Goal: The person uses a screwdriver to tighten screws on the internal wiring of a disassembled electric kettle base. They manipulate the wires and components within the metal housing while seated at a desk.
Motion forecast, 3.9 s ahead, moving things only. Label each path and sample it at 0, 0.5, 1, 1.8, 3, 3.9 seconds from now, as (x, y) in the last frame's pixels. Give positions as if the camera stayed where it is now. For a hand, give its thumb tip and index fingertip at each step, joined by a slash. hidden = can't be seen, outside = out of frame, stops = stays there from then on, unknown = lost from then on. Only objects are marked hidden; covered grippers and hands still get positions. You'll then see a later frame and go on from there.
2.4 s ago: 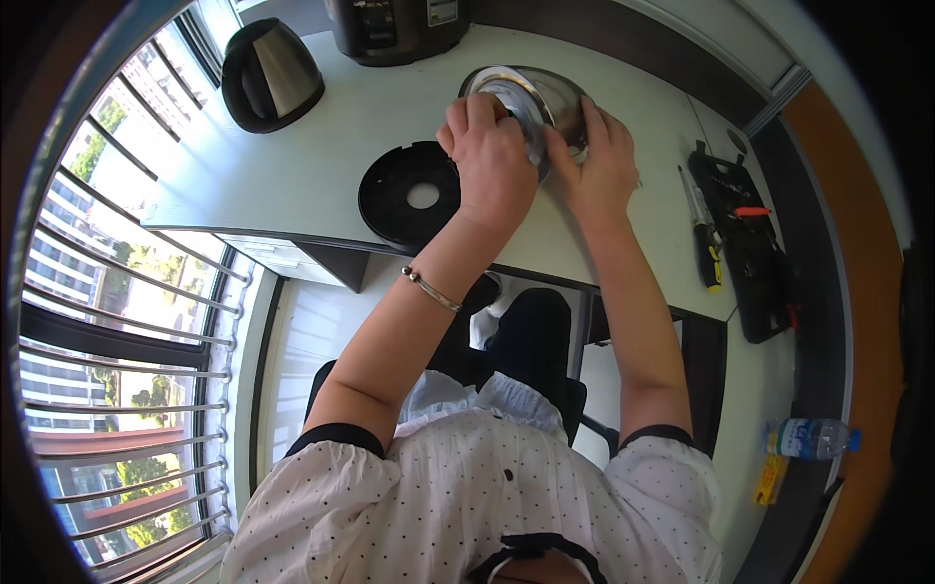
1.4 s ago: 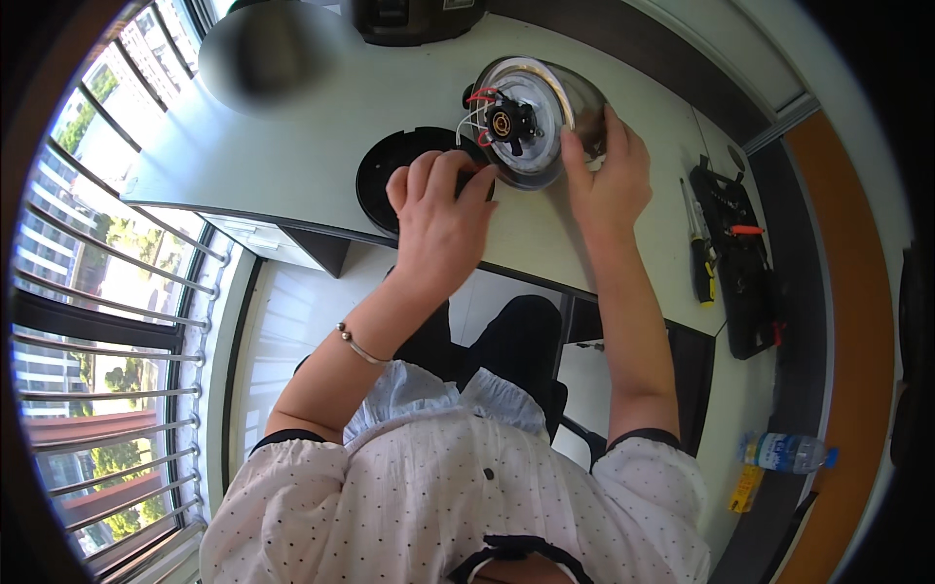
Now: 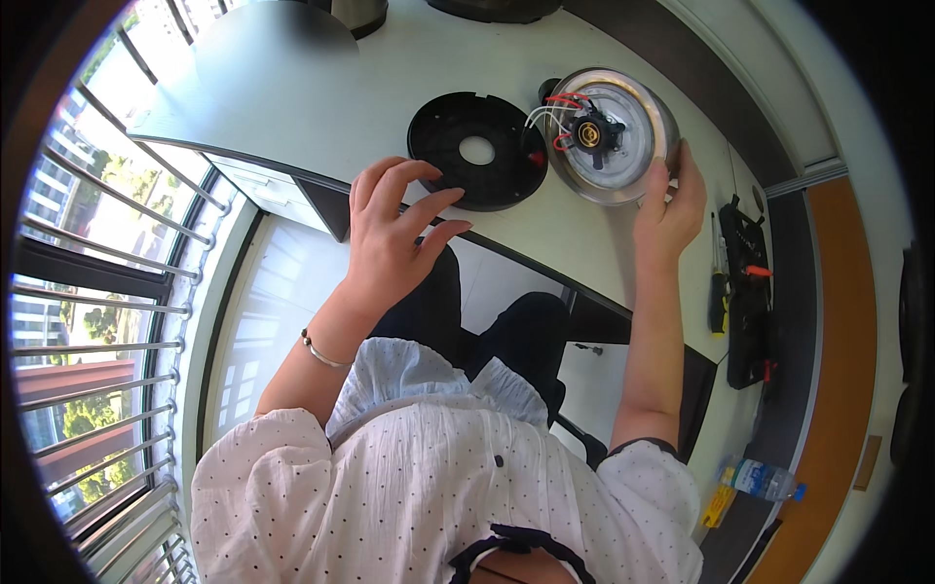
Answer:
round black plastic kettle base cover: (476, 150) (477, 151) (480, 151) (463, 114) stops
left hand: (455, 222)/(455, 191) (472, 205)/(475, 198) (472, 198)/(471, 195) (435, 140)/(433, 123) (602, 153)/(610, 145) (615, 164)/(615, 155)
right hand: (648, 159)/(682, 145) (651, 160)/(684, 145) (658, 160)/(685, 144) (650, 164)/(683, 144) (621, 171)/(681, 138) (651, 178)/(690, 144)

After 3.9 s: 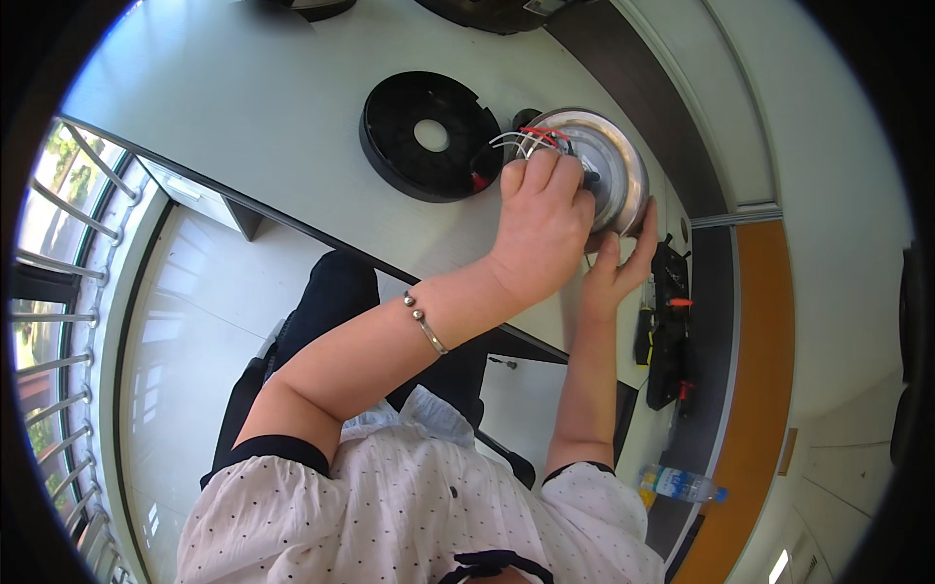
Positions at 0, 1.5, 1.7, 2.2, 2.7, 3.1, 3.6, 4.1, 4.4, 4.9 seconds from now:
stainless steel kettle body with exposed wiring: (592, 169) (593, 174) (594, 174) (583, 181) (582, 180) (583, 182) (583, 180) (572, 184) (583, 189) (592, 200)
left hand: (582, 216)/(585, 208) (575, 206)/(579, 197) (575, 209)/(578, 197) (551, 145)/(552, 144) (499, 112)/(526, 145) (498, 114)/(519, 150) (535, 134)/(540, 153) (516, 229)/(506, 228) (526, 273)/(514, 263) (534, 285)/(514, 273)
right hand: (611, 232)/(655, 202) (591, 228)/(649, 202) (593, 227)/(649, 202) (612, 232)/(651, 200) (612, 234)/(651, 199) (611, 236)/(651, 199) (608, 233)/(650, 197) (618, 237)/(652, 194) (629, 238)/(651, 196) (639, 247)/(655, 204)

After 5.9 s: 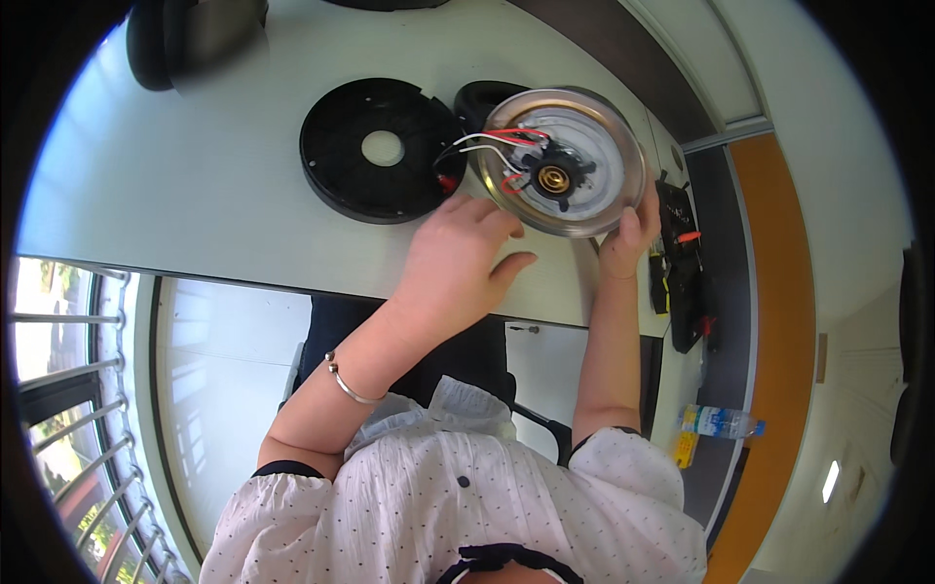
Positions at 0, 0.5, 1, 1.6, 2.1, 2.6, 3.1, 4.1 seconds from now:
stainless steel kettle body with exposed wiring: (562, 161) (573, 163) (573, 164) (579, 173) (573, 168) (587, 173) stops
round black plastic kettle base cover: (383, 149) (383, 149) (383, 149) (383, 149) (402, 120) (381, 147) stops
left hand: (523, 257)/(512, 234) (574, 115)/(552, 67) (565, 109)/(551, 83) (523, 183)/(553, 123) (383, 169)/(408, 108) (555, 127)/(545, 65) (577, 112)/(570, 91) (546, 119)/(552, 99)
right hand: (632, 207)/(640, 153) (608, 203)/(633, 149) (645, 203)/(664, 170) (624, 243)/(647, 219) (570, 218)/(620, 193) (572, 224)/(622, 196) (602, 241)/(617, 228) (568, 195)/(562, 197)

